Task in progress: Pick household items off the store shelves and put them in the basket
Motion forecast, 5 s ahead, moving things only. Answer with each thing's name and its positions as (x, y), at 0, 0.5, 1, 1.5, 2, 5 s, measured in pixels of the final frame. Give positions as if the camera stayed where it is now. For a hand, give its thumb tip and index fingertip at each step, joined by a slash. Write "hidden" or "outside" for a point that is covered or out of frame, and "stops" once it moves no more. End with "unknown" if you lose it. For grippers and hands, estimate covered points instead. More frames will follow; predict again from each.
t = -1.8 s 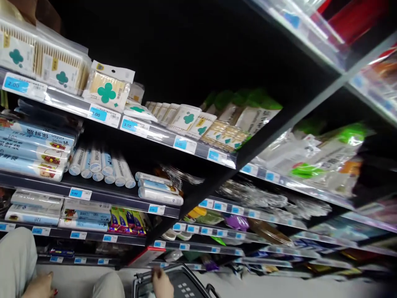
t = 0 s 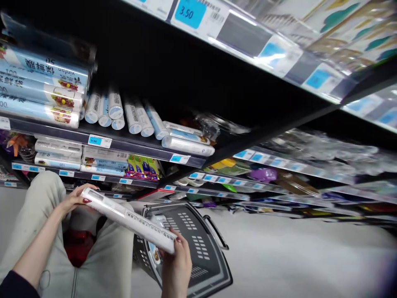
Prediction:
blue and white cling film roll: (115, 100) (115, 100) (115, 100) (115, 100) (115, 100) (142, 113)
left hand: (88, 201)/(96, 189) (87, 208)/(86, 194) (87, 205)/(92, 187) (91, 188)/(90, 194) (90, 217)/(95, 217) (102, 213)/(100, 205)
right hand: (175, 237)/(169, 229) (169, 247)/(177, 244) (171, 237)/(169, 228) (170, 237)/(160, 231) (185, 204)/(177, 207) (160, 122)/(168, 122)

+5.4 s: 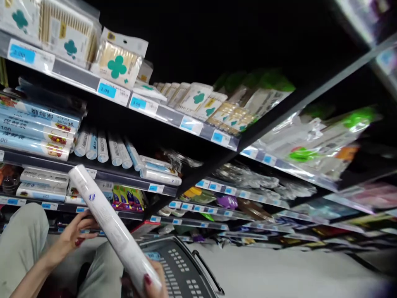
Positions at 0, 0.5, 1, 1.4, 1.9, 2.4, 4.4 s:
blue and white cling film roll: (115, 229) (89, 238) (115, 269) (126, 259) (122, 257) (115, 253) hidden
left hand: (76, 236)/(91, 212) (81, 244)/(88, 244) unknown
right hand: (153, 267)/(146, 255) (139, 248)/(137, 237) (165, 260)/(160, 255) (183, 267)/(176, 260) (177, 263)/(169, 260) unknown

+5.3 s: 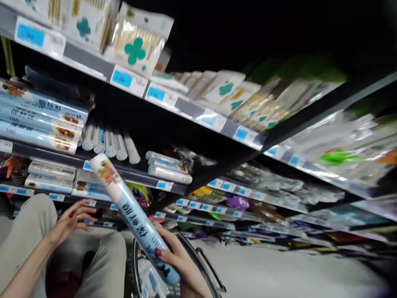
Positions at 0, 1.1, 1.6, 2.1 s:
blue and white cling film roll: (135, 218) (128, 252) (141, 236) (133, 258)
left hand: (74, 212)/(90, 201) (67, 217)/(71, 201) (102, 265)/(98, 248) (70, 228)/(84, 198)
right hand: (157, 248)/(146, 236) (170, 279)/(183, 284) (140, 240)/(125, 213) (135, 274)/(121, 244)

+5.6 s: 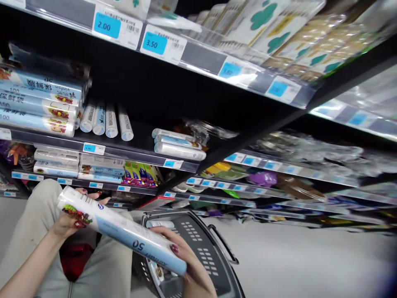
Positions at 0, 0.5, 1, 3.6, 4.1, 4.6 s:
blue and white cling film roll: (122, 230) (95, 234) (108, 240) hidden hidden hidden
left hand: (77, 218)/(87, 187) (100, 209)/(108, 218) unknown
right hand: (172, 242)/(151, 232) (122, 276)/(119, 246) (168, 235)/(159, 218) unknown

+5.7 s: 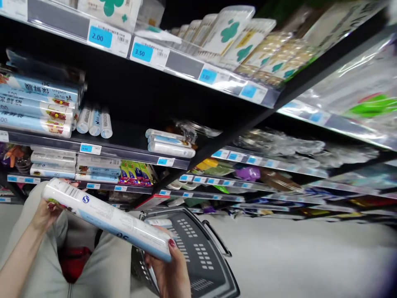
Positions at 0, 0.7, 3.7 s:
blue and white cling film roll: (109, 219) (95, 228) hidden
left hand: (56, 203)/(63, 178) (90, 199)/(85, 191) (82, 225)/(83, 221)
right hand: (167, 235)/(153, 227) (118, 249)/(104, 252) (101, 120)/(104, 122)

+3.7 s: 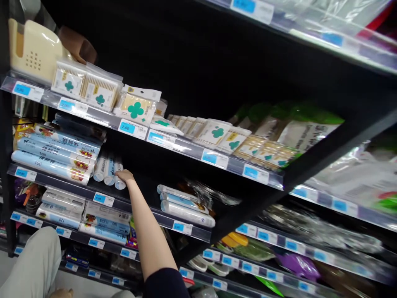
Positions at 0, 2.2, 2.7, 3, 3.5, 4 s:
blue and white cling film roll: (119, 173) (129, 169) (159, 180) (140, 208) outside (124, 265)
right hand: (116, 170)/(118, 172) (132, 172)/(134, 172) (174, 186)/(167, 186) unknown

